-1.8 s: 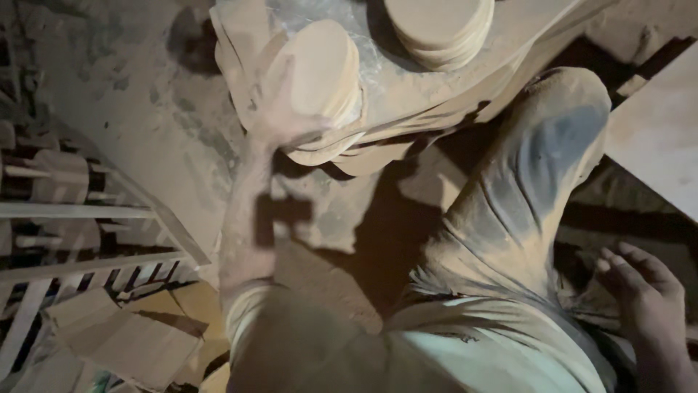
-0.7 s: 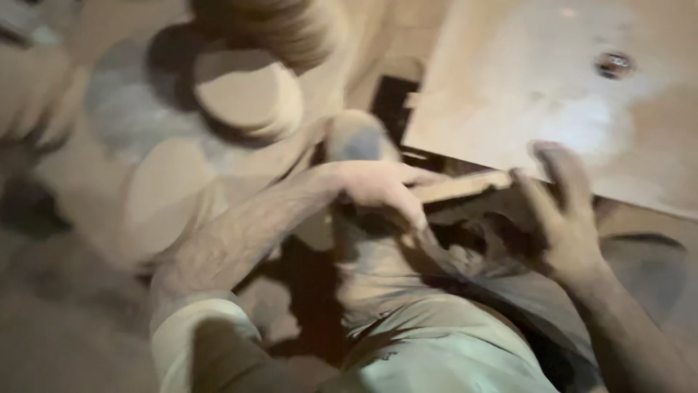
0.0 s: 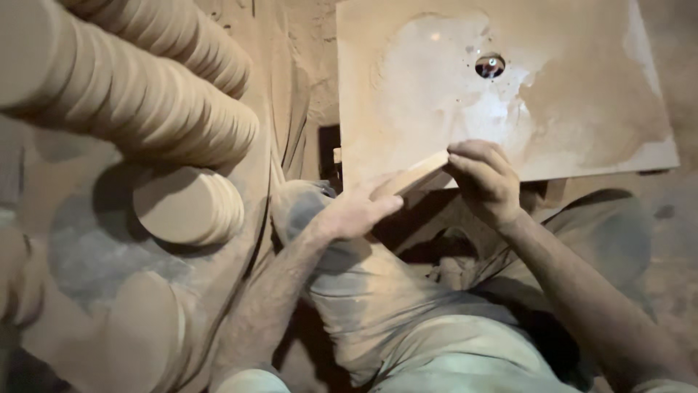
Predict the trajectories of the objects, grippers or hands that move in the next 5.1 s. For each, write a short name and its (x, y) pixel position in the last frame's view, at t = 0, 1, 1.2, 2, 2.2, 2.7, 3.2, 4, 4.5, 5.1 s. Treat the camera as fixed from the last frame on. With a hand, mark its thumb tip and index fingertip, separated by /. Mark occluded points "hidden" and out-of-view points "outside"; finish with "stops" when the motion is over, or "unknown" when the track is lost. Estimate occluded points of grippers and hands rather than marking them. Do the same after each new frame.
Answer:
oval wooden board: (410, 178) (446, 149) (448, 145) (493, 120) (493, 120) (491, 118) (485, 132) (475, 119) (472, 103) (474, 84)
left hand: (398, 205)/(404, 176) (458, 211)/(442, 164) (462, 209)/(437, 165) (457, 169)/(478, 112) (457, 168)/(479, 111) (454, 175)/(482, 114) (457, 177)/(474, 113) (488, 165)/(466, 96) (473, 148)/(461, 87) (471, 132)/(464, 72)
right hand: (451, 168)/(456, 156) (469, 190)/(483, 150) (478, 180)/(480, 150) (458, 183)/(471, 144) (456, 182)/(472, 144) (460, 187)/(479, 149) (466, 187)/(475, 151) (491, 167)/(478, 133) (505, 138)/(474, 113) (499, 126)/(477, 100)

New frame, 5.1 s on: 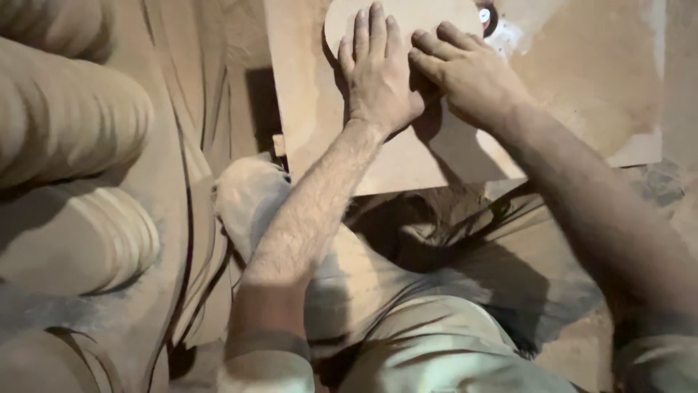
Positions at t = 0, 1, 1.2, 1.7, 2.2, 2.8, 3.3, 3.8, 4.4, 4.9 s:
oval wooden board: (404, 33) (412, 12) (417, 8) (398, 11) (395, 0) outside outside (389, 5) outside outside
left hand: (412, 93)/(389, 19) (383, 90)/outside (382, 83)/outside (391, 78)/outside (389, 63)/outside (376, 55)/outside (370, 93)/outside (405, 88)/(383, 6) (416, 63)/outside (433, 62)/outside
right hand: (443, 80)/(411, 52) (431, 68)/(407, 39) (417, 62)/(399, 37) (403, 58)/(400, 30) (395, 45)/(396, 16) (398, 48)/(397, 8) (401, 44)/(400, 2) (395, 41)/(394, 18) (391, 15)/outside outside

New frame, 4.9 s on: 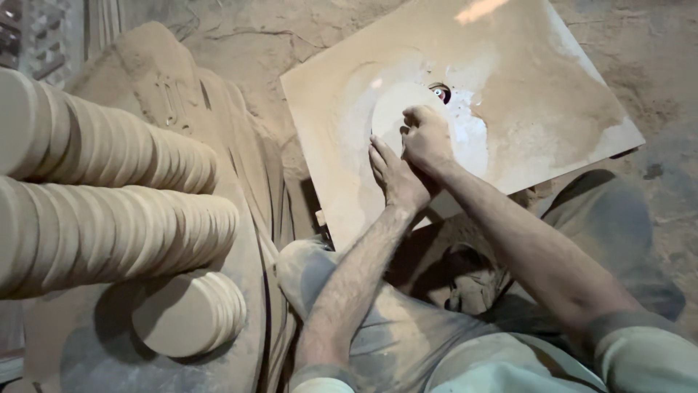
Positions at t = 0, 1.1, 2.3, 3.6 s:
oval wooden board: (408, 123) (417, 134) (406, 130) (417, 128)
left hand: (443, 171)/(397, 134) (430, 183)/(408, 156) (417, 177)/(401, 148) (443, 180)/(401, 149)
right hand: (411, 127)/(407, 118) (399, 113)/(397, 109) (401, 117)/(398, 111) (391, 109)/(389, 101)

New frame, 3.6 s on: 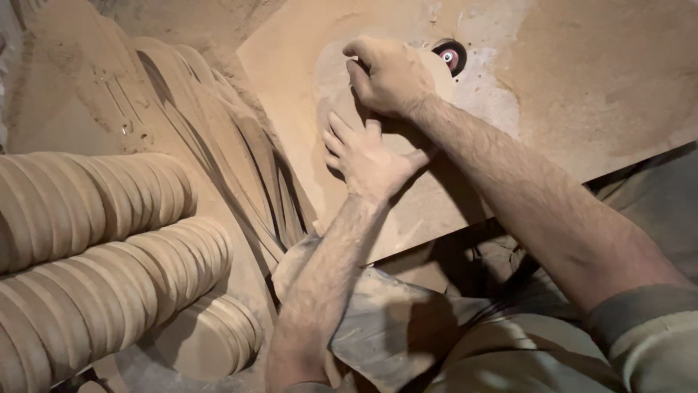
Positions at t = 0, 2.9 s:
oval wooden board: (390, 87) (378, 118)
left hand: (430, 153)/(375, 116) (394, 132)/(360, 116)
right hand: (352, 66)/(350, 54) (358, 50)/(359, 47)

